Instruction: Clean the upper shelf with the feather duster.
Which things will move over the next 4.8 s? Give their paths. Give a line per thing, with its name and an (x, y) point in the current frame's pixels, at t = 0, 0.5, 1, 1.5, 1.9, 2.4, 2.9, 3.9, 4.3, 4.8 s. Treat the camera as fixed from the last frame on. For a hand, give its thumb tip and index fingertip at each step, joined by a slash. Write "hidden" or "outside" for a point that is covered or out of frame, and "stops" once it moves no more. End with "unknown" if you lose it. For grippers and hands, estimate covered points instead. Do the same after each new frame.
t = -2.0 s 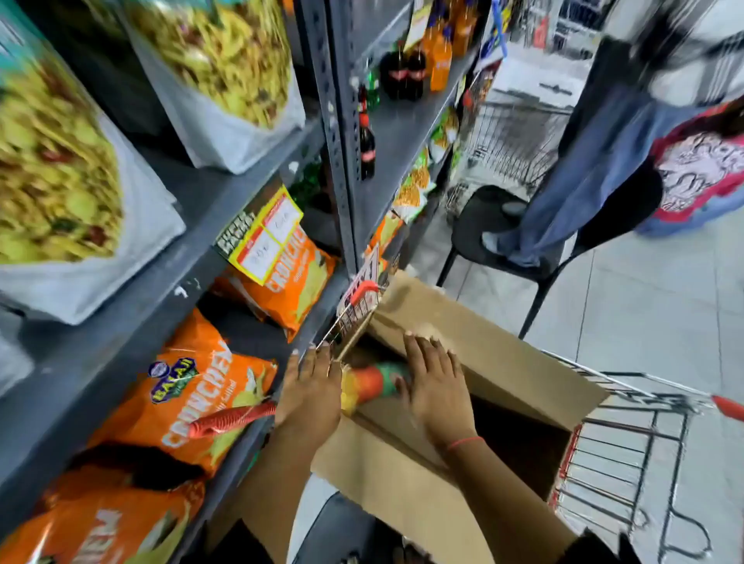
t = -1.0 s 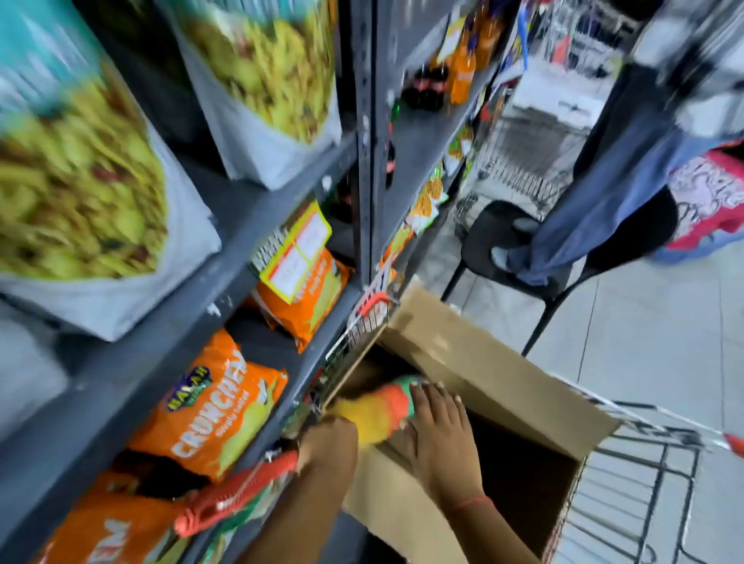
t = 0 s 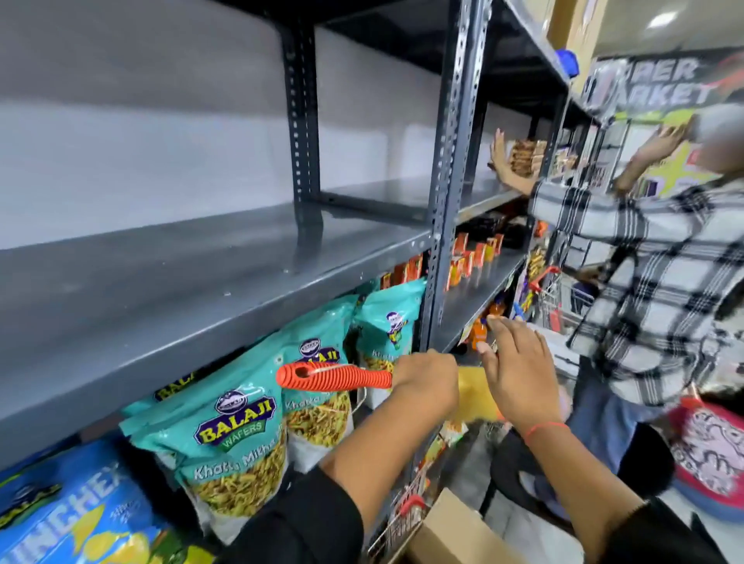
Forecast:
rainbow feather duster with red handle: (467, 393) (349, 230) (265, 262) (227, 267) (161, 277) (142, 237) (79, 242) outside outside hidden
left hand: (446, 376)/(439, 364) (338, 224)/(310, 218) (235, 259)/(227, 287) (193, 265)/(188, 286) (135, 281)/(116, 301) (120, 234)/(101, 257) (43, 238)/(15, 257) unknown
right hand: (484, 345)/(493, 324) (459, 217)/(474, 194) (356, 229)/(365, 203) (313, 218)/(330, 186) (211, 219)/(255, 170) (223, 214)/(265, 170) (235, 218)/(263, 177) outside outside outside

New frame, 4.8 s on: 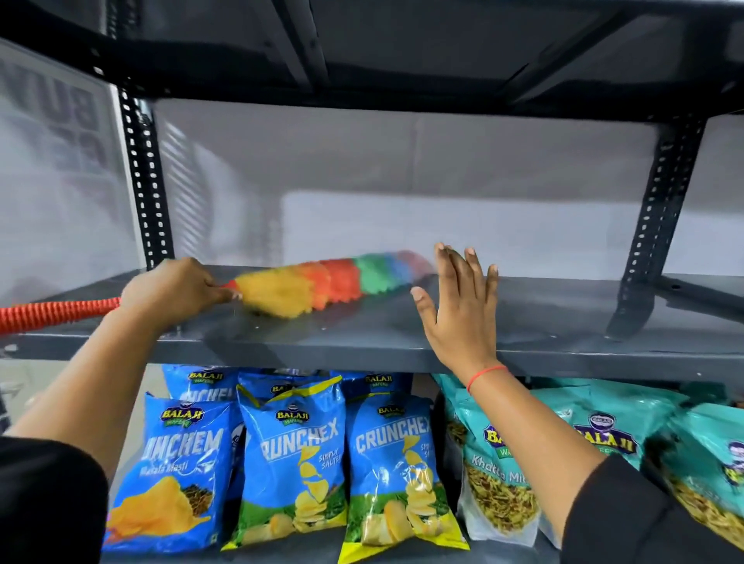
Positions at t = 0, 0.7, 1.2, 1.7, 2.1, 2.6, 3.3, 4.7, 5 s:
rainbow feather duster with red handle: (262, 291) (178, 316) (126, 335) (85, 325) (15, 321) (39, 302) (140, 306) (402, 286) (428, 275)
left hand: (239, 292)/(211, 310) (146, 313)/(76, 342) (97, 337)/(31, 367) (53, 323)/outside outside outside (110, 301)/(61, 323) (381, 275)/(351, 282) (411, 261)/(389, 271)
right hand: (416, 284)/(439, 247) (271, 320)/(289, 271) (239, 315)/(255, 268) (184, 334)/(189, 275) (172, 335)/(173, 274) (181, 313)/(195, 254) (249, 308)/(263, 255) (433, 297)/(457, 263) (464, 306)/(491, 275)

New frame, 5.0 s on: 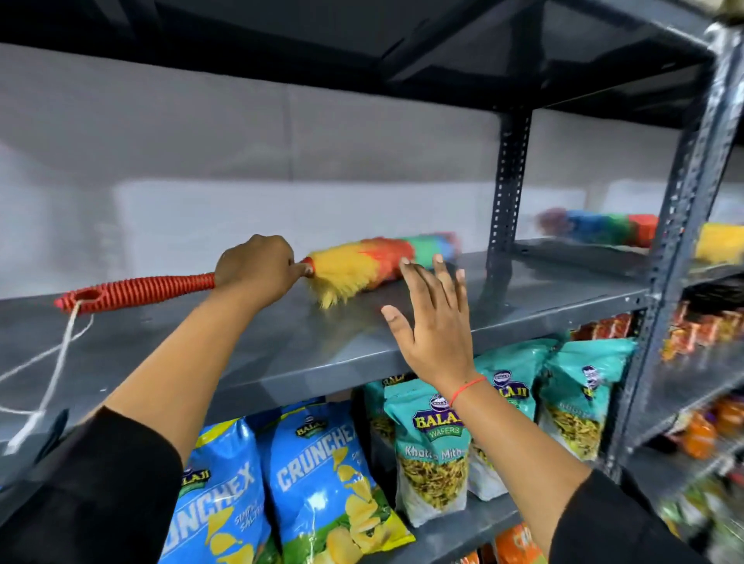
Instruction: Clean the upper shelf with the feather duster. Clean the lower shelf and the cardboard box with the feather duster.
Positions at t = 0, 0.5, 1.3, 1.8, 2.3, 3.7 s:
rainbow feather duster with red handle: (332, 271) (410, 281) (428, 273) (544, 367) outside outside
left hand: (311, 258)/(285, 273) (384, 280)/(359, 293) (404, 275)/(382, 287) (517, 361)/(493, 339) (549, 532)/(532, 508) outside
right hand: (386, 302)/(404, 263) (468, 301)/(481, 268) (494, 293)/(521, 255) (673, 349)/(721, 317) outside outside

